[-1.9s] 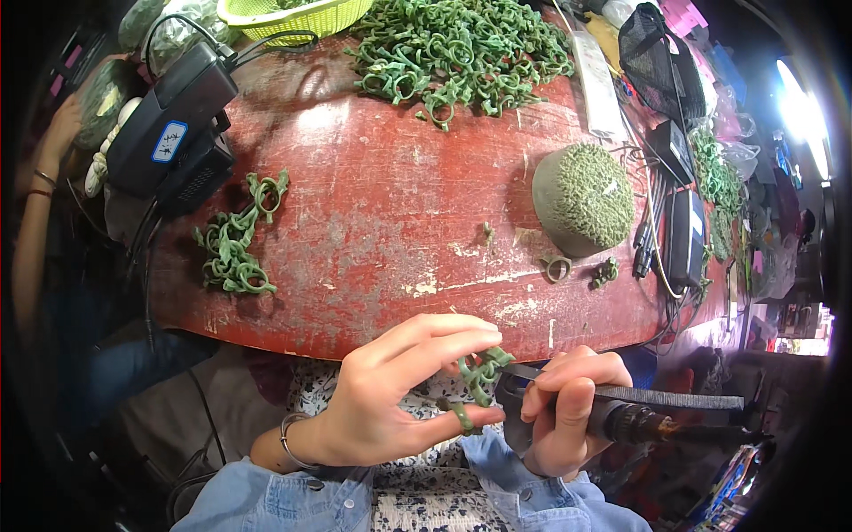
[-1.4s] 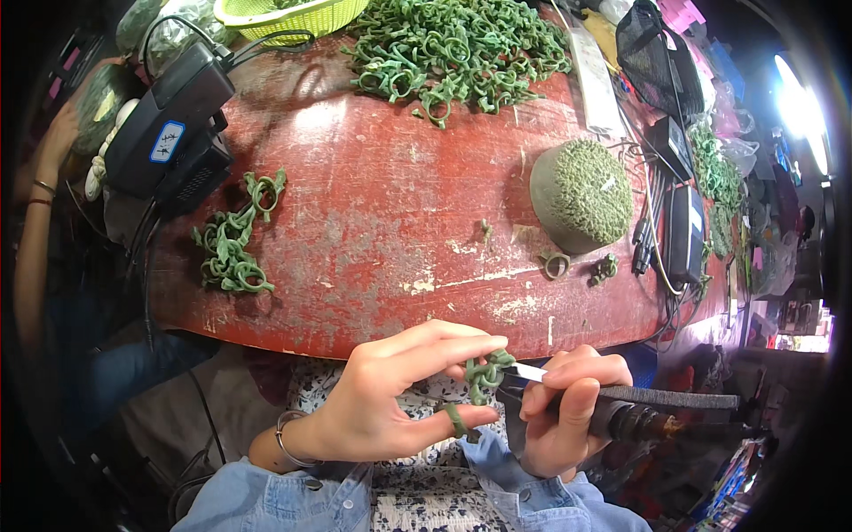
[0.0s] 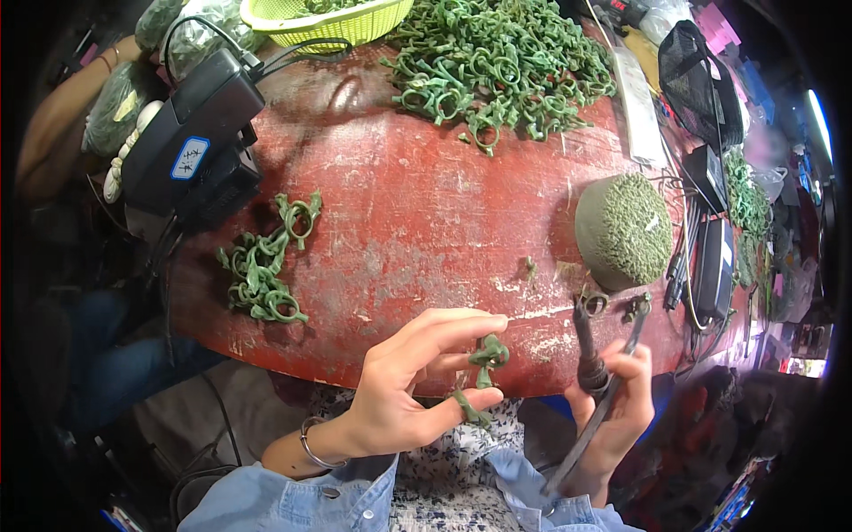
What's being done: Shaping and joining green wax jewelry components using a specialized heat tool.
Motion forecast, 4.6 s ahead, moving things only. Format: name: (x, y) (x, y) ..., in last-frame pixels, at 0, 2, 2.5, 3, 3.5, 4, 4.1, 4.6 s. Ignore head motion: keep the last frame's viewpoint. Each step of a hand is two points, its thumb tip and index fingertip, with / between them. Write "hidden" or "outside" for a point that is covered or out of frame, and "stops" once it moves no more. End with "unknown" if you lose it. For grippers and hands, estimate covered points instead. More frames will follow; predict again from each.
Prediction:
green wax ring model: (489, 358) (482, 333) stops
green wax ring model: (470, 408) (471, 383) stops
black soldering iron: (591, 368) (551, 379) (552, 379) (551, 380) (554, 382) (550, 381) (549, 381) (561, 386)
thin metal blade: (606, 399) (576, 417) stops
left hand: (492, 397)/(497, 324) (491, 371)/(481, 299) stops
right hand: (565, 384)/(604, 364) (544, 399)/(555, 386) (545, 398)/(557, 385) (542, 399)/(555, 386) (547, 399)/(556, 386) (543, 398)/(554, 387) (541, 398)/(554, 386) (560, 405)/(562, 389)

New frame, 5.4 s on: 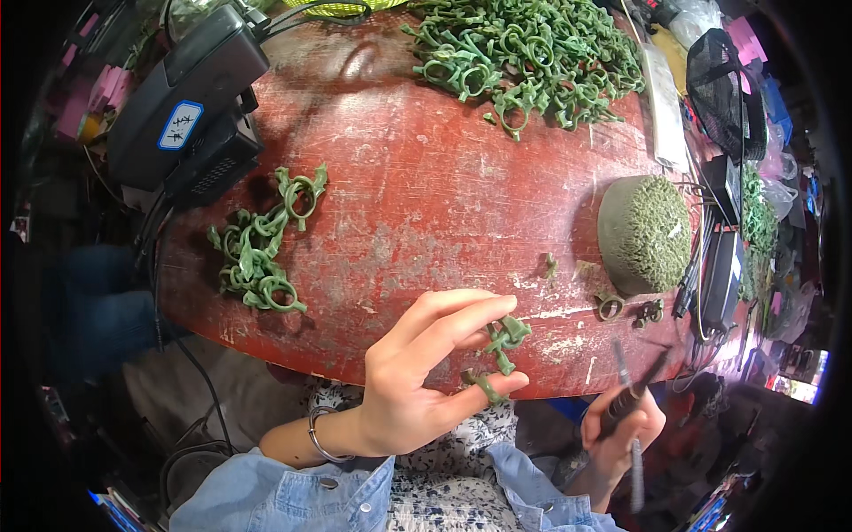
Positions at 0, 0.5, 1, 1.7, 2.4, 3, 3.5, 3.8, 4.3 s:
green wax ring model: (507, 339) (501, 347) (506, 353) (509, 353) (509, 355) (515, 358) (509, 359) (511, 360) (503, 358)
green wax ring model: (485, 387) (480, 395) (488, 400) (493, 395) (502, 393) (502, 394) (500, 396) (501, 396) (486, 397)
black soldering iron: (626, 402) (648, 394) (628, 417) (617, 423) (590, 426) (582, 438) (583, 443) (584, 441) (607, 444)
thin metal blade: (634, 426) (640, 412) (588, 417) (575, 416) (530, 371) (532, 375) (534, 380) (534, 379) (578, 425)
left hand: (515, 383)/(504, 301) (512, 394)/(501, 307) (511, 400)/(504, 317) (512, 388)/(502, 315) (518, 385)/(504, 317) (521, 386)/(511, 319) (526, 386)/(512, 319) (524, 386)/(511, 323) (513, 393)/(503, 312)
right hand: (642, 418)/(602, 405) (603, 398)/(588, 373) (592, 436)/(546, 383) (580, 430)/(542, 375) (563, 432)/(538, 367) (564, 445)/(551, 378) (550, 453)/(549, 386) (560, 448)/(551, 384) (561, 446)/(552, 384)

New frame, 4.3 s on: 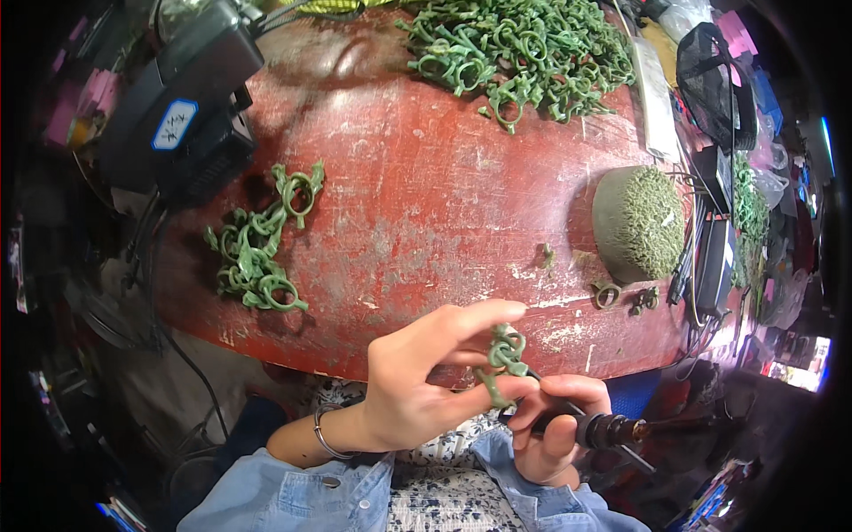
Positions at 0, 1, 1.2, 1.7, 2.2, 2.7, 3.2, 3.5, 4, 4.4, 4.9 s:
green wax ring model: (507, 350) (526, 386) (524, 387) (524, 395) (528, 390) (532, 394) (495, 504) (517, 435) (522, 402) (524, 391) (543, 403)
green wax ring model: (493, 390) (475, 414) (474, 412) (474, 411) (483, 410) (478, 419) (413, 506) (458, 476) (486, 433) (480, 426) (493, 441)
black soldering iron: (612, 431) (659, 427) (657, 435) (658, 433) (655, 440) (680, 432) (664, 448) (664, 437) (656, 436) (645, 435) (663, 470)
thin metal blade: (583, 414) (620, 406) (619, 409) (637, 411) (633, 417) (634, 411) (638, 425) (641, 417) (634, 414) (626, 413) (633, 445)
left hand: (518, 385)/(506, 304) (510, 389)/(526, 356) (506, 386)/(522, 362) (509, 386)/(529, 371) (511, 385)/(528, 370) (518, 395)/(541, 359) (460, 515)/(548, 452) (511, 467)/(531, 365) (522, 429)/(511, 336) (519, 415)/(526, 358) (514, 414)/(531, 372)
right hand: (568, 435)/(556, 374) (601, 411)/(586, 384) (596, 414)/(586, 386) (601, 412)/(585, 389) (600, 415)/(585, 391) (652, 410)/(617, 390) (655, 419)/(623, 411) (637, 412)/(606, 407) (625, 419)/(594, 396) (595, 413)/(573, 400) (622, 453)/(599, 424)

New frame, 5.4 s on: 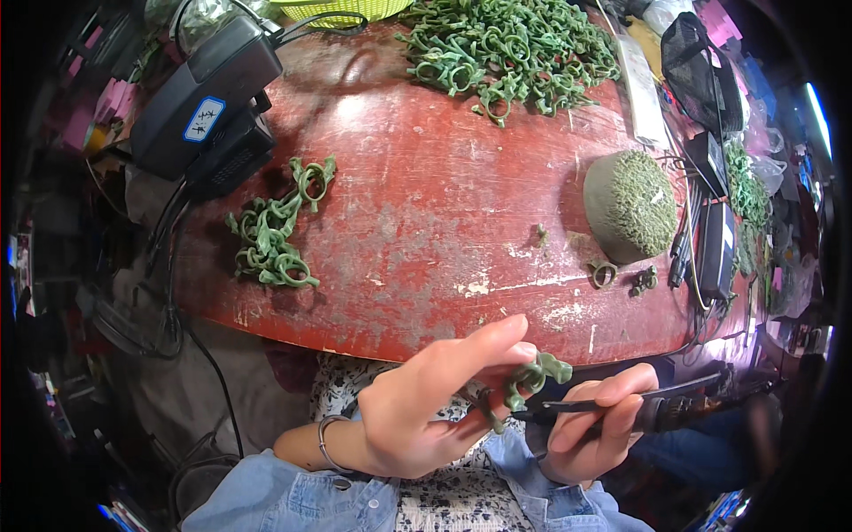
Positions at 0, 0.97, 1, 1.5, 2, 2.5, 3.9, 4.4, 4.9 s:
green wax ring model: (535, 376) (527, 355) (528, 355) (524, 349) (527, 360) (522, 358) (527, 358) (534, 360) (540, 388)
green wax ring model: (490, 412) (477, 403) (478, 403) (481, 396) (491, 406) (498, 404) (494, 394) (487, 403) (492, 414)
black soldering iron: (668, 411) (673, 414) (674, 413) (671, 407) (671, 407) (663, 404) (663, 406) (681, 395) (632, 350)
thin metal blade: (636, 396) (644, 391) (645, 391) (643, 384) (645, 384) (641, 380) (642, 384) (658, 373) (666, 331)
left hand: (505, 404)/(507, 311) (507, 378)/(522, 341) (510, 380)/(524, 342) (519, 377)/(513, 317) (525, 394)/(530, 306) (530, 396)/(518, 311) (527, 382)/(530, 324) (532, 392)/(523, 311) (529, 414)/(546, 345)
right hand: (634, 412)/(596, 395) (628, 398)/(597, 375) (628, 398)/(598, 374) (624, 388)/(596, 368) (620, 383)/(590, 360) (607, 371)/(588, 353) (598, 371)/(573, 348) (647, 363)/(606, 346) (573, 330)/(562, 322)

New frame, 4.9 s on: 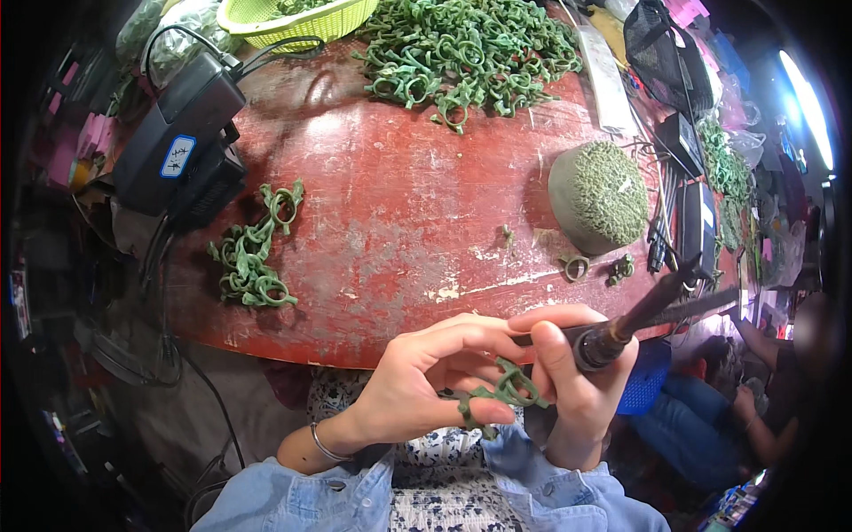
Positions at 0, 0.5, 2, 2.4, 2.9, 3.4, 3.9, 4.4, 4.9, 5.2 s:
green wax ring model: (515, 386) (508, 375) (490, 371) (490, 380) (495, 379) (493, 389) (497, 390) (491, 340) (479, 316) (478, 314)
green wax ring model: (470, 414) (461, 408) (454, 397) (447, 396) (456, 390) (457, 389) (459, 393) (445, 387) (445, 373) (445, 357)
black soldering iron: (606, 342) (657, 389) (655, 394) (652, 395) (646, 405) (648, 397) (659, 380) (659, 364) (585, 346) (572, 352)
thin metal blade: (639, 321) (630, 368) (628, 372) (624, 372) (620, 381) (620, 378) (622, 366) (634, 347) (599, 365) (585, 373)
left hand: (507, 411)/(518, 343) (506, 420)/(507, 335) (502, 380)/(506, 358) (504, 369)/(506, 364) (510, 357)/(480, 370) (512, 374)/(486, 375) (509, 381)/(488, 381) (502, 384)/(498, 293) (483, 347)/(477, 282) (479, 324)/(475, 276)
right hand: (544, 327)/(532, 320) (595, 368)/(552, 362) (590, 387)/(545, 374) (585, 383)/(549, 367) (570, 385)/(540, 365) (567, 387)/(531, 371) (611, 384)/(565, 378) (619, 338)/(600, 328) (548, 362)/(573, 333) (549, 370)/(560, 344)

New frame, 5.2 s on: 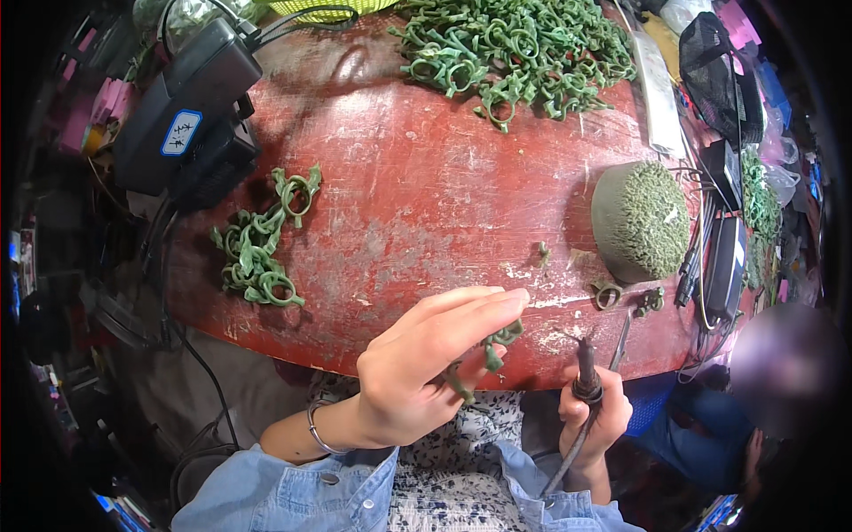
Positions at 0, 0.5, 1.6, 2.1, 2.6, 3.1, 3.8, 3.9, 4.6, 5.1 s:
green wax ring model: (501, 340) (498, 329) (496, 328) stops
black soldering iron: (587, 382) (562, 384) (562, 384) (569, 384) (575, 384) (565, 383) stops
left hand: (499, 349)/(504, 301) (496, 341)/(497, 290) (496, 346)/(492, 285) (491, 342)/(492, 285) (484, 339)/(489, 284) (476, 332)/(496, 288) (482, 339)/(495, 289) (482, 338)/(495, 289) (482, 334)/(493, 287) (476, 336)/(488, 282)
right hand: (562, 399)/(576, 371) (534, 401)/(567, 378) (532, 397)/(566, 377) unknown

